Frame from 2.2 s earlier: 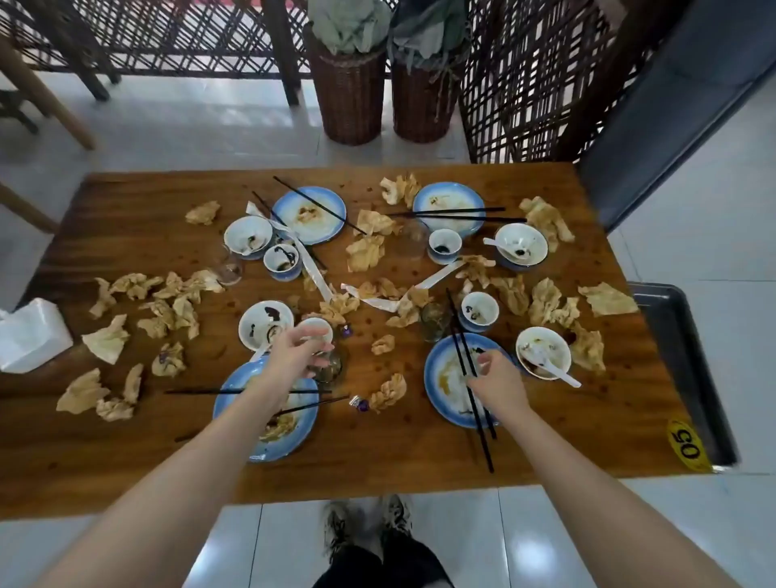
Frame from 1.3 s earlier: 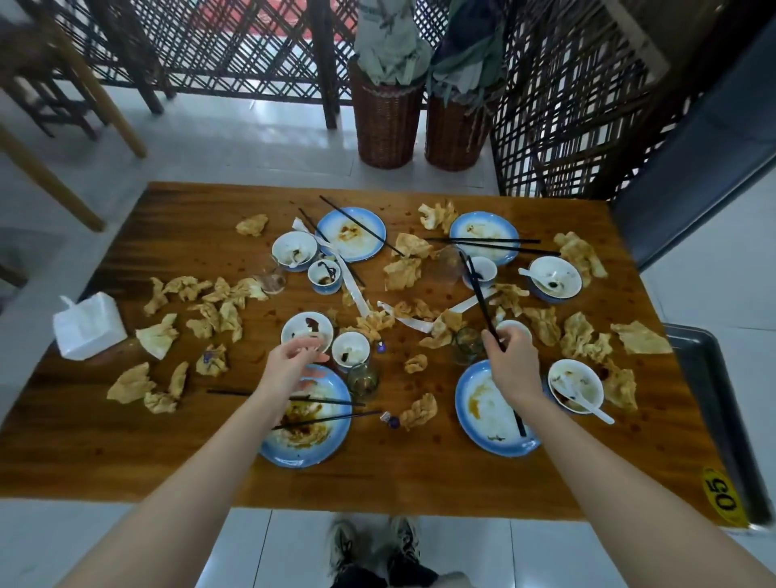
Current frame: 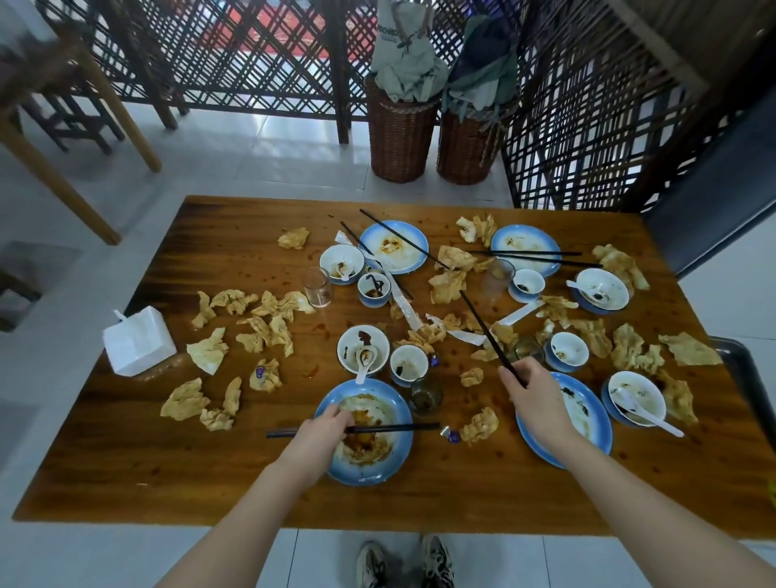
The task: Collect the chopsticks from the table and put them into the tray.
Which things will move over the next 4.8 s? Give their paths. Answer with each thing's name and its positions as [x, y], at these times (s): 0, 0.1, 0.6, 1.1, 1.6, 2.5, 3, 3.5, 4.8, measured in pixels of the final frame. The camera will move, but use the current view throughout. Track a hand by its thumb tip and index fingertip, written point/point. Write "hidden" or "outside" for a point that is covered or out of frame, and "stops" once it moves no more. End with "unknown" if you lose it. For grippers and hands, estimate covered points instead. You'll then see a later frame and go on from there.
pair of black chopsticks: [496, 344] [494, 339] [534, 288] [545, 243] [530, 253] [539, 206] [548, 229] [551, 231] outside
pair of black chopsticks: [354, 429] [351, 418] [354, 321] [395, 265] [402, 249] [378, 226] [375, 235] [383, 231] [599, 295]
pair of black chopsticks: [533, 256] [533, 256] [533, 256] [533, 256] [533, 256] [537, 214] [543, 235] [546, 236] outside
pair of black chopsticks: [390, 247] [390, 247] [390, 247] [390, 247] [390, 247] [390, 247] [390, 247] [394, 254] [601, 296]
left hand: [344, 436]/[358, 418] [333, 431]/[356, 406] [348, 329]/[355, 320] [384, 287]/[388, 278] [392, 268]/[394, 259] [367, 233]/[378, 239] [355, 238]/[389, 222] [384, 242]/[386, 236] [600, 293]/[607, 309]
right hand: [499, 368]/[504, 374] [497, 361]/[503, 367] [535, 306]/[538, 316] [545, 255]/[551, 254] [537, 257]/[529, 249] [536, 217]/[539, 221] [541, 240]/[544, 249] [545, 244]/[545, 250] [765, 363]/[763, 356]

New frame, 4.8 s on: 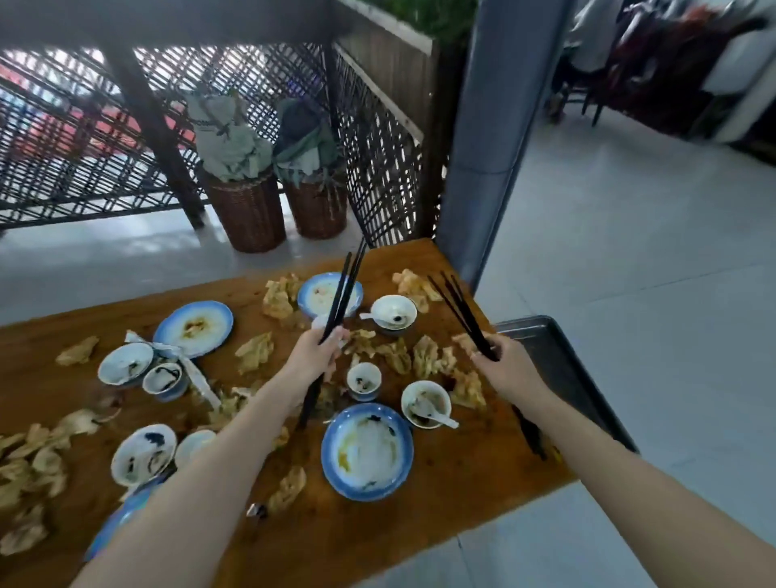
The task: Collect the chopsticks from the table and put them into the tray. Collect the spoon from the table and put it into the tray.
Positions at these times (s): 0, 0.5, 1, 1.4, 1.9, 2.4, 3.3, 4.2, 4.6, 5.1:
pair of black chopsticks: [485, 352] [606, 385] [643, 357] [634, 366] [590, 372] [576, 375] stops
pair of black chopsticks: [330, 333] [468, 357] [530, 332] [550, 338] [543, 355] [538, 367] [567, 388] stops
pair of black chopsticks: [485, 352] [609, 385] [644, 356] [635, 365] [591, 371] [574, 379] stops
pair of black chopsticks: [332, 333] [474, 357] [532, 331] [552, 336] [545, 354] [539, 366] [567, 388] stops
left hand: [339, 329]/[349, 342] [478, 368]/[489, 363] [543, 338]/[545, 337] [562, 341]/[565, 342] [553, 355]/[555, 359] [544, 365]/[549, 371] [581, 371]/[571, 374] [490, 318]/[479, 313] [398, 354]/[389, 348] [356, 400]/[345, 395]
right hand: [469, 349]/[468, 343] [591, 381]/[588, 372] [634, 359]/[631, 351] [629, 368]/[625, 361] [598, 384]/[591, 378] [597, 392]/[588, 383] [627, 371]/[623, 365] [530, 297]/[519, 288] [456, 319]/[447, 312] [444, 416]/[450, 408]

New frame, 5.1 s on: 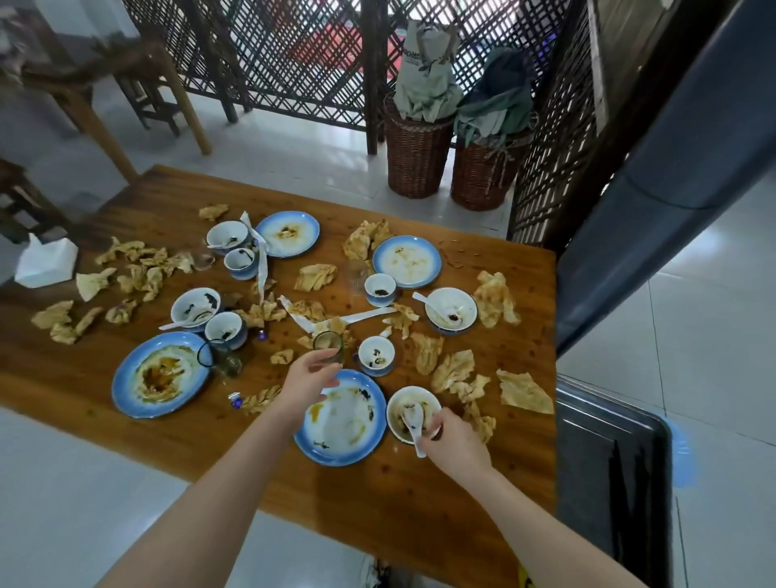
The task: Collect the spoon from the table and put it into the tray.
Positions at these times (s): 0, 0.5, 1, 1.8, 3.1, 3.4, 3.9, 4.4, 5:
white ceramic spoon: [415, 427] [411, 419] [345, 336] [268, 319] [593, 495] [673, 522] [713, 541] [680, 497] [638, 489]
white ceramic spoon: [188, 320] [188, 320] [188, 320] [191, 317] [487, 418] [588, 439] [647, 443] [642, 446] [620, 462]
left hand: [339, 363]/[338, 352] [295, 410]/[294, 397] [200, 351]/[204, 340] [175, 324]/[186, 324] [469, 448]/[477, 435] [577, 467]/[580, 451] [634, 452]/[642, 449] [632, 452]/[641, 449] [620, 471]/[623, 468]
right hand: [419, 434]/[432, 431] [410, 448]/[407, 431] [340, 367]/[341, 361] [243, 356]/[251, 323] [568, 558]/[590, 512] [656, 575]/[669, 540] [714, 568]/[715, 558] [689, 503]/[690, 502] [663, 517]/[656, 507]

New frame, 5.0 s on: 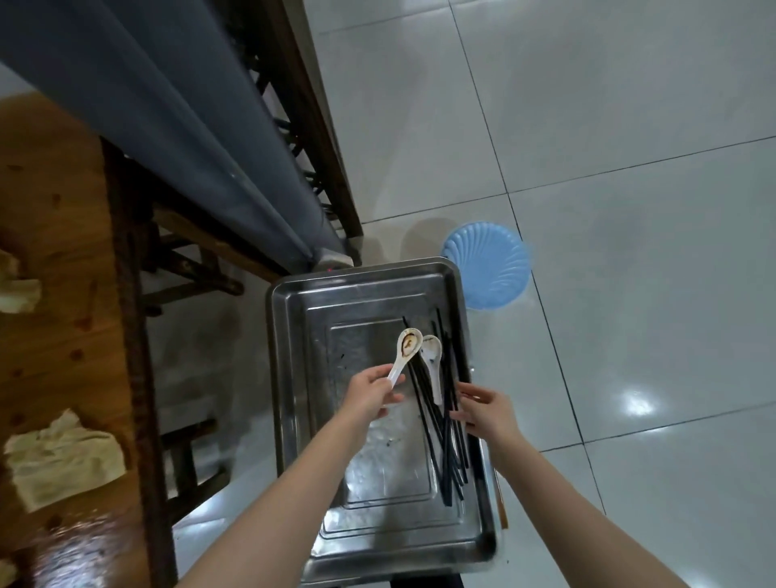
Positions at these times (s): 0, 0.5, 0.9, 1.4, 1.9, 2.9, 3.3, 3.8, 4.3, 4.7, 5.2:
white ceramic spoon: [405, 352] [435, 365] stops
left hand: [388, 384]/[399, 369] [437, 389]/[438, 388] [399, 394]/[397, 373] [139, 438]/[150, 395] outside outside outside outside outside outside outside
right hand: [460, 401]/[455, 387] [525, 427]/[519, 411] [512, 415]/[509, 393] [326, 378]/[320, 346] outside outside outside outside outside outside outside

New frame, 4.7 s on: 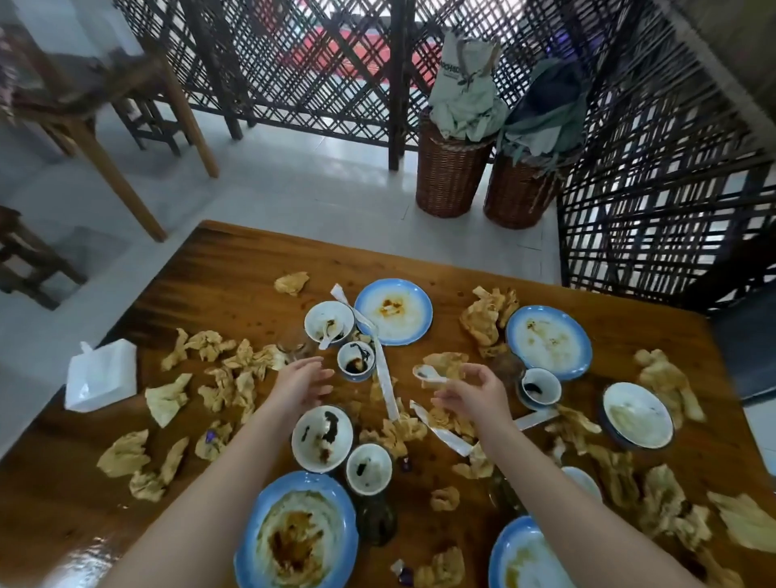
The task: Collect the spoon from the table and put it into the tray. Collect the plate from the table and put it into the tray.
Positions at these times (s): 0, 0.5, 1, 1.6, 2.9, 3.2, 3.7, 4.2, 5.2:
white ceramic spoon: [432, 376] [423, 357] [454, 369] [584, 446] outside outside outside outside outside
white ceramic spoon: [329, 335] [332, 334] [340, 328] [494, 385] outside outside outside outside outside
left hand: [317, 365]/[323, 361] [328, 340]/[332, 349] [349, 349]/[343, 346] [499, 418]/[493, 410] outside outside outside outside outside
right hand: [442, 386]/[454, 372] [439, 375]/[436, 374] [468, 388]/[467, 383] [632, 488]/[610, 483] outside outside outside outside outside

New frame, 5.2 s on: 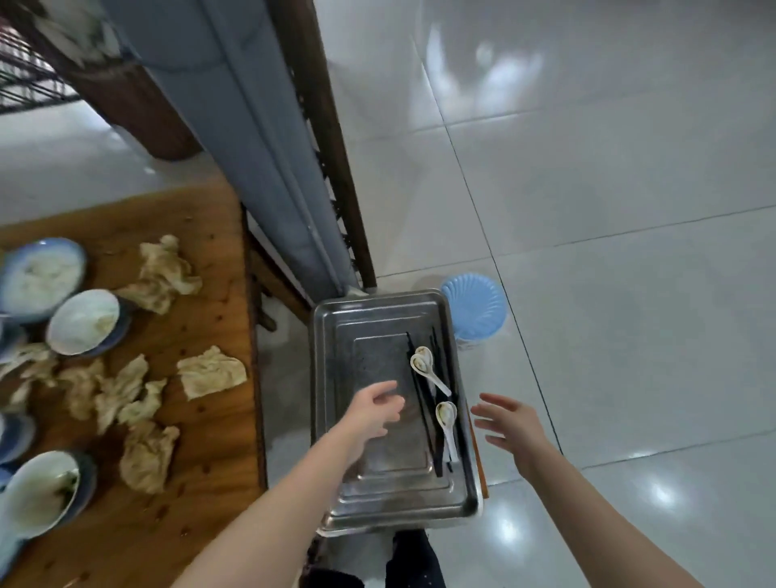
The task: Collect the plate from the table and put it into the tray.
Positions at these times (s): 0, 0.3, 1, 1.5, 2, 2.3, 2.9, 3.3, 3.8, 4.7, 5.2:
left hand: [403, 400]/[397, 385] [305, 369]/[303, 346] outside outside outside outside outside outside outside outside outside
right hand: [477, 411]/[477, 399] [393, 369]/[397, 354] [46, 472]/[69, 439] outside outside/[50, 542] [11, 574]/[40, 556] outside outside outside outside outside

